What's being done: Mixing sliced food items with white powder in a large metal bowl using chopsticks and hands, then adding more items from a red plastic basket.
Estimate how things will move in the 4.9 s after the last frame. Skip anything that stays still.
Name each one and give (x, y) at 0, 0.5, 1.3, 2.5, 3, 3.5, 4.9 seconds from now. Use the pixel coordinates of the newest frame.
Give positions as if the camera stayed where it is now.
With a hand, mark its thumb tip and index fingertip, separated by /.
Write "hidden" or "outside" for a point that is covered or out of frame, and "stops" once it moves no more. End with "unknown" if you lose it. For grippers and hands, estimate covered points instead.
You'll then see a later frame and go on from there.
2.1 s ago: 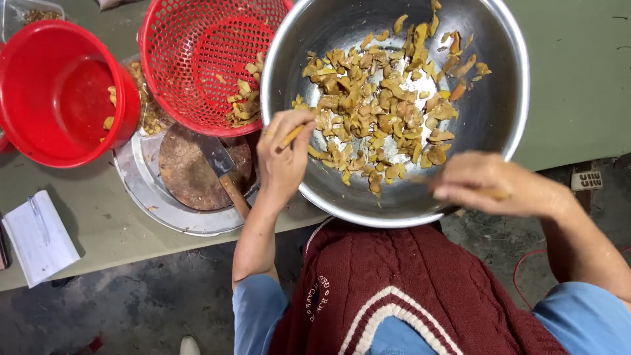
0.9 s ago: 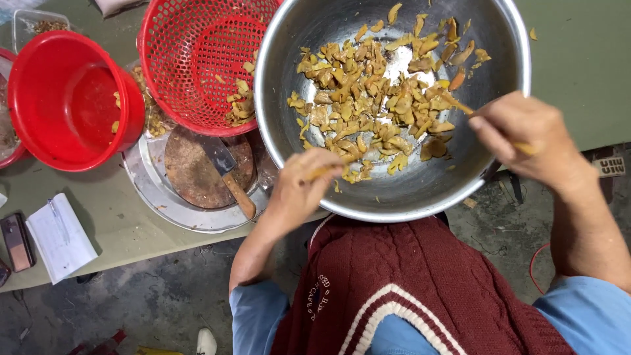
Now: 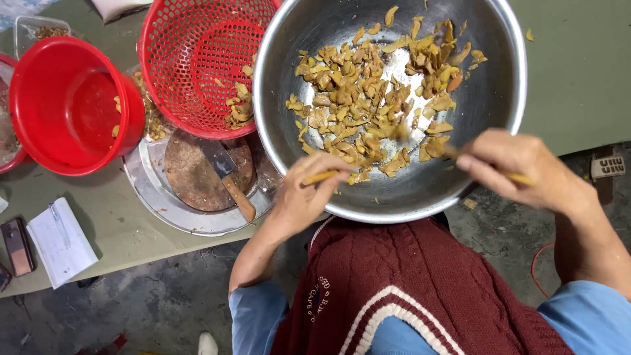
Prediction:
wooden chopstick: (340, 170) (331, 139) (374, 172) (358, 156) (364, 163) (335, 176) (328, 136)
wooden chopstick: (473, 161) (489, 84) (530, 150) (484, 99) (485, 97) (483, 169) (432, 166)
pile of yellow-brown food slices: (377, 102) (379, 102) (374, 98) (379, 91) (379, 99) (374, 114) (369, 97)
left hand: (341, 176)/(349, 172) (336, 138)/(338, 130) (375, 179)/(380, 173) (357, 154)/(370, 148) (362, 175)/(366, 172) (334, 187)/(335, 179) (334, 153)/(340, 148)
right hand: (464, 168)/(469, 172) (484, 95)/(490, 95) (518, 156)/(518, 165) (478, 106)/(485, 112) (473, 99)/(477, 98) (468, 177)/(460, 171) (414, 171)/(415, 170)

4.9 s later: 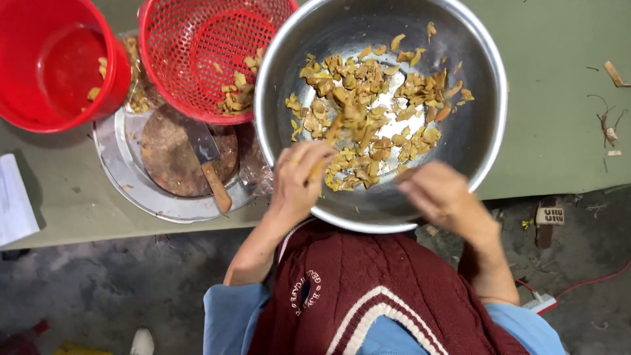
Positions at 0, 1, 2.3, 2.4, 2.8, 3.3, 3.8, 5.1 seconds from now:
wooden chopstick: (326, 142) (314, 144) (327, 175) (292, 161) (358, 184) (308, 176) (317, 158) (318, 189)
wooden chopstick: (419, 187) (398, 154) (438, 182) (418, 203) (484, 134) (446, 187) (434, 213) (440, 208)
left hand: (329, 160)/(336, 156) (311, 151)/(325, 147) (324, 185)/(333, 175) (294, 163)/(301, 160) (352, 207)/(355, 199) (309, 189)/(309, 181) (315, 170)/(318, 162) (315, 204)/(321, 195)
right hand: (402, 189)/(403, 189) (383, 150)/(383, 154) (424, 177)/(422, 180) (405, 204)/(397, 207) (478, 140)/(476, 137) (434, 192)/(426, 189) (438, 224)/(423, 219) (430, 214)/(420, 209)

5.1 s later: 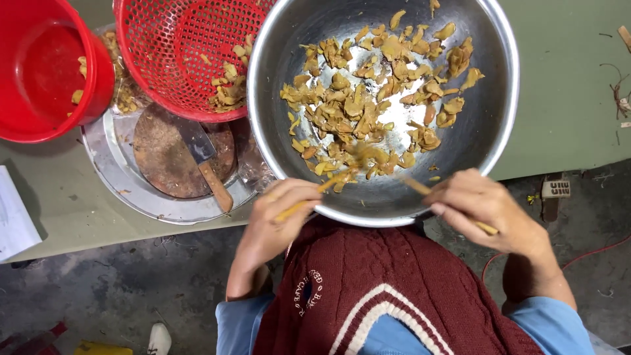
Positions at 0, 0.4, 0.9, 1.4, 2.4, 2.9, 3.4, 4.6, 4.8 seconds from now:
wooden chopstick: (317, 190) (283, 176) (317, 154) (296, 135) (304, 175) (304, 141) (326, 187) (333, 190) (300, 155)
wooden chopstick: (446, 203) (468, 145) (433, 183) (409, 178) (479, 153) (442, 207) (468, 155) (483, 133) (445, 169)
left hand: (315, 206)/(321, 196) (282, 185)/(286, 179) (313, 167)/(321, 166) (295, 151)/(298, 141) (301, 189)/(304, 181) (302, 152)/(307, 147) (325, 194)/(329, 186) (332, 197)/(339, 189) (306, 152)/(315, 141)
right hand: (436, 210)/(425, 204) (456, 145)/(448, 140) (412, 190)/(404, 194) (400, 194)/(393, 189) (467, 161)/(469, 161) (446, 221)/(427, 214) (459, 162)/(461, 167) (469, 135)/(463, 129) (431, 171)/(426, 166)

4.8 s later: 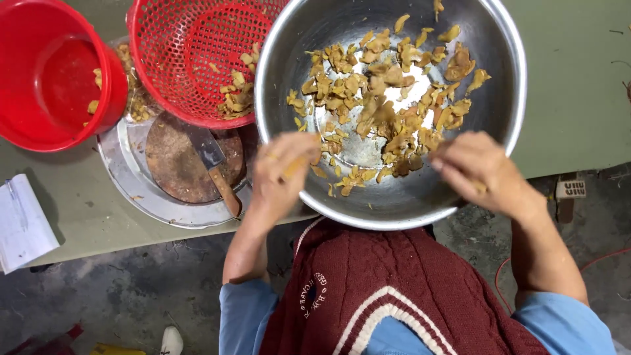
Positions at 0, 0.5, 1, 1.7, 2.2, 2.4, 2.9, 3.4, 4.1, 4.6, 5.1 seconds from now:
wooden chopstick: (304, 156) (363, 186) (331, 166) (358, 191) (288, 176) (331, 191) (299, 144) (298, 122) (308, 162) (330, 194) (315, 113)
wooden chopstick: (451, 166) (504, 121) (511, 153) (525, 151) (436, 210) (481, 141) (424, 196) (409, 134) (406, 108) (471, 146) (426, 214)
left hand: (310, 153)/(318, 141) (355, 202)/(367, 197) (333, 169)/(344, 163) (353, 204)/(359, 198) (285, 185)/(288, 181) (326, 201)/(333, 197) (298, 148)/(307, 146) (296, 134)/(301, 132) (312, 162)/(319, 158) (335, 198)/(338, 191) (316, 119)/(322, 112)
right hand: (437, 167)/(432, 163) (502, 138)/(499, 135) (506, 169)/(504, 161) (521, 161)/(508, 154) (447, 230)/(432, 231) (468, 148)/(465, 146) (402, 204)/(399, 209) (398, 147)/(393, 140) (390, 119)/(387, 117) (461, 151)/(449, 146) (430, 231)/(414, 226)

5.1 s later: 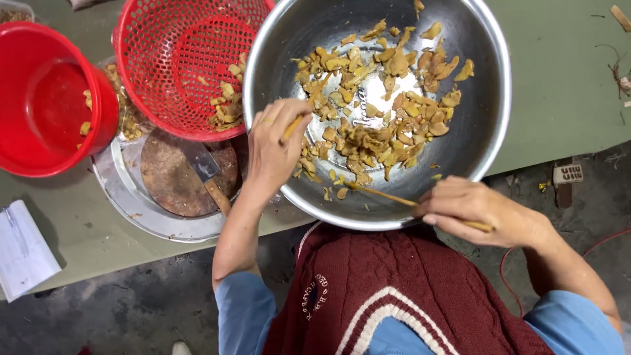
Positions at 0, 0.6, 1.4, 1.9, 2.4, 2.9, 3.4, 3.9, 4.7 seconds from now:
wooden chopstick: (305, 111) (319, 148) (338, 174) (341, 197) (335, 192) (330, 185) (327, 180) (299, 169) (299, 174)
wooden chopstick: (422, 206) (473, 186) (467, 201) (494, 108) (472, 170) (454, 163) (484, 116) (434, 184) (440, 162)
left hand: (306, 117)/(312, 110) (319, 160)/(323, 151) (341, 179)/(345, 173) (343, 201)/(350, 193) (338, 194)/(344, 188) (323, 192)/(333, 188) (320, 190)/(325, 186) (303, 169)/(307, 163) (303, 172)/(311, 170)
right hand: (427, 223)/(411, 218) (462, 193)/(455, 193) (467, 212)/(452, 212) (485, 113)/(483, 109) (457, 174)/(447, 173) (440, 171)/(430, 165) (475, 130)/(475, 119) (413, 192)/(405, 190) (419, 166)/(416, 172)

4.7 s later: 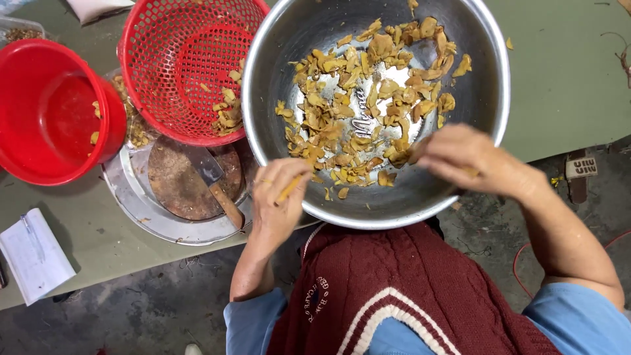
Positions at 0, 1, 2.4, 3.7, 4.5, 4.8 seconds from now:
wooden chopstick: (301, 175) (291, 164) (318, 165) (262, 171) (286, 162) (302, 200)
wooden chopstick: (442, 160) (424, 112) (406, 89) (368, 191) (423, 194) (436, 159)
left hand: (304, 173)/(312, 171) (290, 172)/(296, 169) (317, 175)/(325, 173) (268, 179)/(266, 176) (286, 168)/(292, 166) (301, 205)/(303, 201)
right hand: (421, 164)/(418, 170) (418, 117)/(418, 108) (406, 111)/(401, 103) (366, 213)/(362, 203) (406, 203)/(400, 205) (423, 160)/(416, 153)

